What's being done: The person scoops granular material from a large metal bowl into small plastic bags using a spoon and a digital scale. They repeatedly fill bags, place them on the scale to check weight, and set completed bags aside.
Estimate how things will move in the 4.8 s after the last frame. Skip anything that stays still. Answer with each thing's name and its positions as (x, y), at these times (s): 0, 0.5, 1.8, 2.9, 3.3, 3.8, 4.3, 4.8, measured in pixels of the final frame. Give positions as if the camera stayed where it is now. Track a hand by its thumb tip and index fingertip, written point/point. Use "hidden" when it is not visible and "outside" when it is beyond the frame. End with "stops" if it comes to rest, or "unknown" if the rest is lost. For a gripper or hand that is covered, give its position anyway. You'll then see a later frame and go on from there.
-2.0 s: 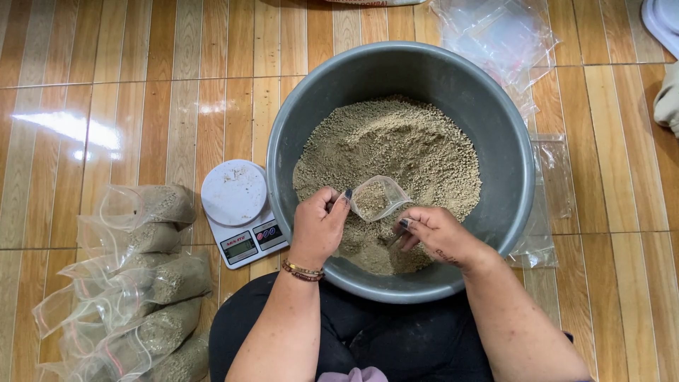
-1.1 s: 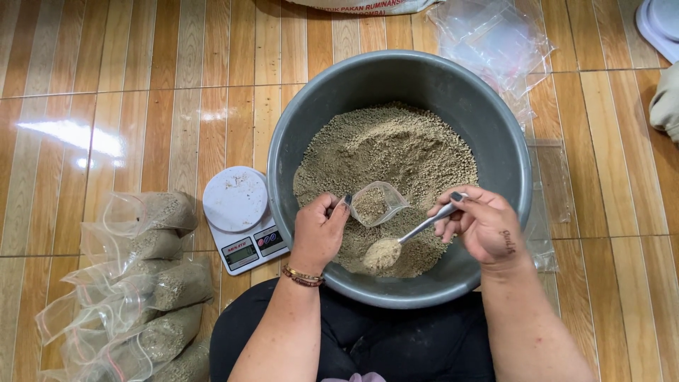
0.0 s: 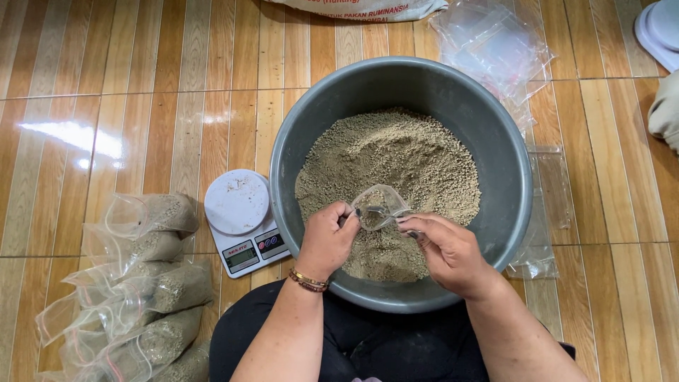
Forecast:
metal spoon: (390, 214) (361, 262) (397, 244) (423, 232) (435, 208) (403, 213) (391, 221) (479, 214)
left hand: (356, 220)/(355, 228) (344, 206)/(345, 217) (347, 206)/(346, 219) (345, 208)/(346, 219) (347, 209)/(347, 220) (351, 209)/(349, 222) (362, 222)/(356, 230) (353, 210)/(351, 225)
right hand: (413, 230)/(399, 229) (384, 264)/(365, 271) (405, 230)/(394, 235) (470, 200)/(457, 198) (492, 191)/(480, 187) (425, 222)/(414, 218) (411, 236)/(399, 231) (535, 210)/(525, 204)

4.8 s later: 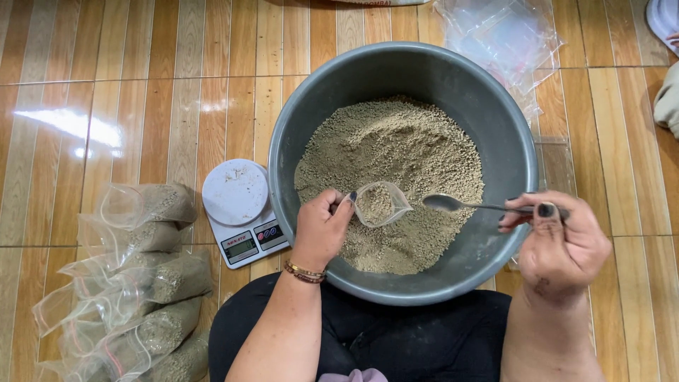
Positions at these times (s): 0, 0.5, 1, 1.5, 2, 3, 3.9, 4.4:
metal spoon: (483, 207) (366, 263) (385, 262) (401, 241) (418, 228) (414, 204) (442, 200) (402, 213)
small clear plastic bag of granules: (380, 204) (377, 204) (378, 204) (379, 204) (378, 203) (377, 205) (380, 202) (359, 191)
left hand: (352, 202)/(350, 217) (344, 196)/(346, 211) (345, 196)/(343, 210) (344, 195)/(345, 209) (345, 198)/(344, 210) (357, 213)/(353, 223) (362, 208)/(372, 224) (330, 197)/(340, 202)
right hand: (541, 203)/(530, 197) (376, 266)/(361, 264) (383, 259)/(384, 265) (407, 221)/(400, 231) (434, 197)/(426, 211) (443, 211)/(434, 211) (469, 188)/(455, 190) (420, 206)/(410, 209)

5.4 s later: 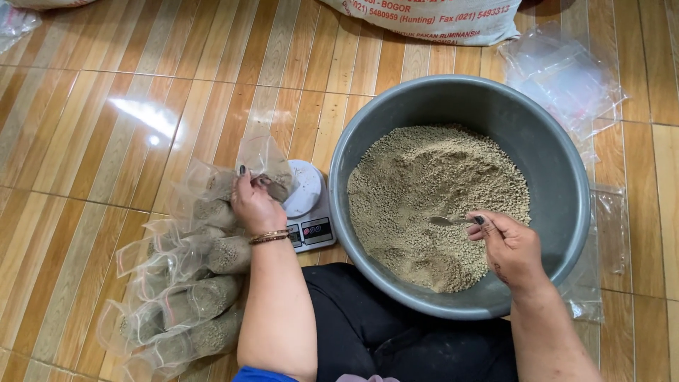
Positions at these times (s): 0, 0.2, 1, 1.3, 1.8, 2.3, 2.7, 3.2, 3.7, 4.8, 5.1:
metal spoon: (457, 222) (456, 221) (455, 224) (454, 224) (455, 224) (455, 223) (455, 224) (453, 224) (434, 230) (448, 240) (452, 227)
left hand: (245, 172)/(250, 182) (257, 179)/(261, 179) (247, 173)/(249, 174) (244, 171)/(254, 184) (250, 179)/(256, 183) (252, 180)/(253, 193) (248, 171)/(244, 197) (225, 186)/(236, 192) (323, 227)/(331, 236) (186, 222)/(194, 222) (181, 223)/(188, 221)
right hand: (481, 217)/(468, 216) (478, 217)/(468, 217) (474, 219)/(466, 219) (475, 219)/(465, 220) (474, 220)/(465, 220) (475, 222)/(467, 215) (473, 223)/(464, 215) (471, 224)/(462, 216) (465, 222)/(450, 220) (481, 223)/(473, 217) (492, 211)/(485, 205)

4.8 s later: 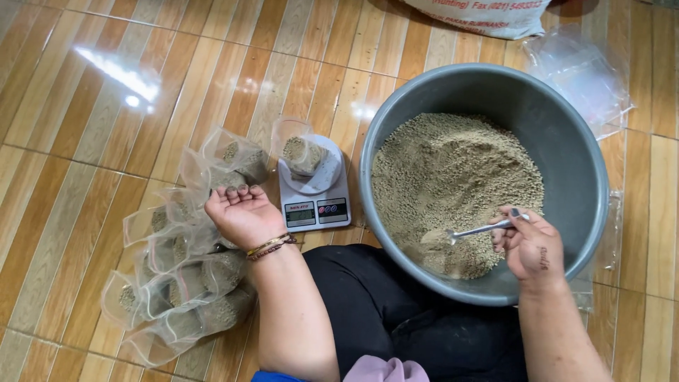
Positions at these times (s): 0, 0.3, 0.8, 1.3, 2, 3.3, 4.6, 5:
metal spoon: (474, 230) (483, 219) (478, 191) (385, 132) (326, 115) (462, 203) (451, 227) (468, 218)
left hand: (215, 195)/(223, 196) (211, 196)/(217, 194) (231, 179)/(239, 158) (255, 164)/(256, 147) (258, 161)/(260, 145) (259, 165)/(260, 148) (256, 162)/(254, 147) (239, 172)/(243, 153)
right hand: (510, 216)/(501, 210) (528, 206)/(521, 199) (532, 178)/(522, 169) (439, 103)/(429, 99) (356, 83)/(350, 83) (493, 190)/(483, 187) (482, 204)/(473, 208) (506, 196)/(500, 198)

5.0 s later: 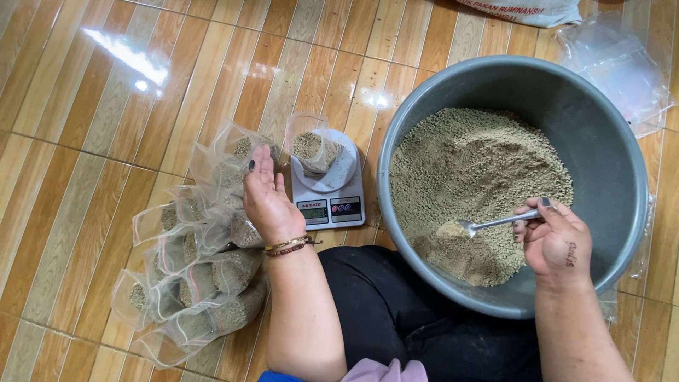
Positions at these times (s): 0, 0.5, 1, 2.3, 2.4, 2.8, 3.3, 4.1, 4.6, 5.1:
metal spoon: (493, 223) (495, 217) (491, 187) (349, 112) (349, 113) (352, 112) (346, 113) (312, 152) (317, 131) (334, 118)
left hand: (253, 171)/(257, 149) (257, 168)/(265, 146) (274, 159)/(275, 142) (275, 156)/(275, 138) (273, 155)/(274, 138) (268, 157)/(269, 139) (267, 156)/(268, 139) (270, 157)/(271, 140) (265, 158)/(266, 140) (264, 158)/(265, 141)
right hand: (537, 202)/(530, 204) (548, 202)/(537, 198) (555, 168)/(540, 165) (382, 83)/(373, 86) (384, 83)/(373, 86) (389, 83)/(380, 84) (382, 86)/(371, 87) (322, 147)/(311, 148) (343, 132)/(333, 132) (377, 113)/(358, 111)

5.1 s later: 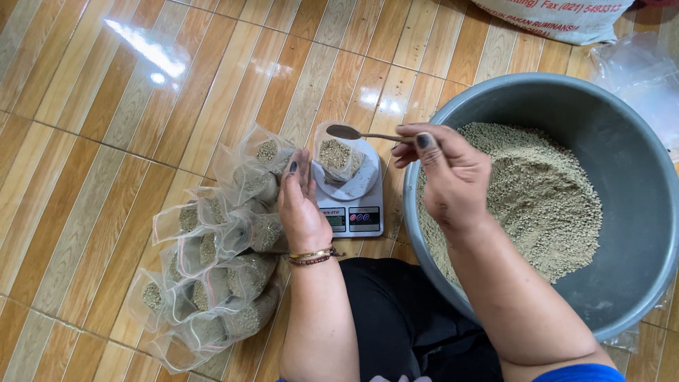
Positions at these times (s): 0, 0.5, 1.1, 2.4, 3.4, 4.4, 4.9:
metal spoon: (376, 136) (559, 245) (562, 263) (567, 294) (551, 289) (520, 294) (520, 294)
small clear plastic bag of granules: (338, 155) (338, 155) (350, 167) outside outside hidden hidden
left hand: (293, 169)/(294, 151) (317, 172)/(304, 157) (321, 169)/(326, 165) outside outside (454, 247)/(457, 235) (453, 207)/(461, 199)
right hand: (421, 134)/(402, 130) (646, 269)/(628, 259) (621, 270)/(608, 263) (622, 296)/(607, 290) (571, 299)/(562, 288) (600, 320)/(627, 311) (635, 314)/(636, 311)

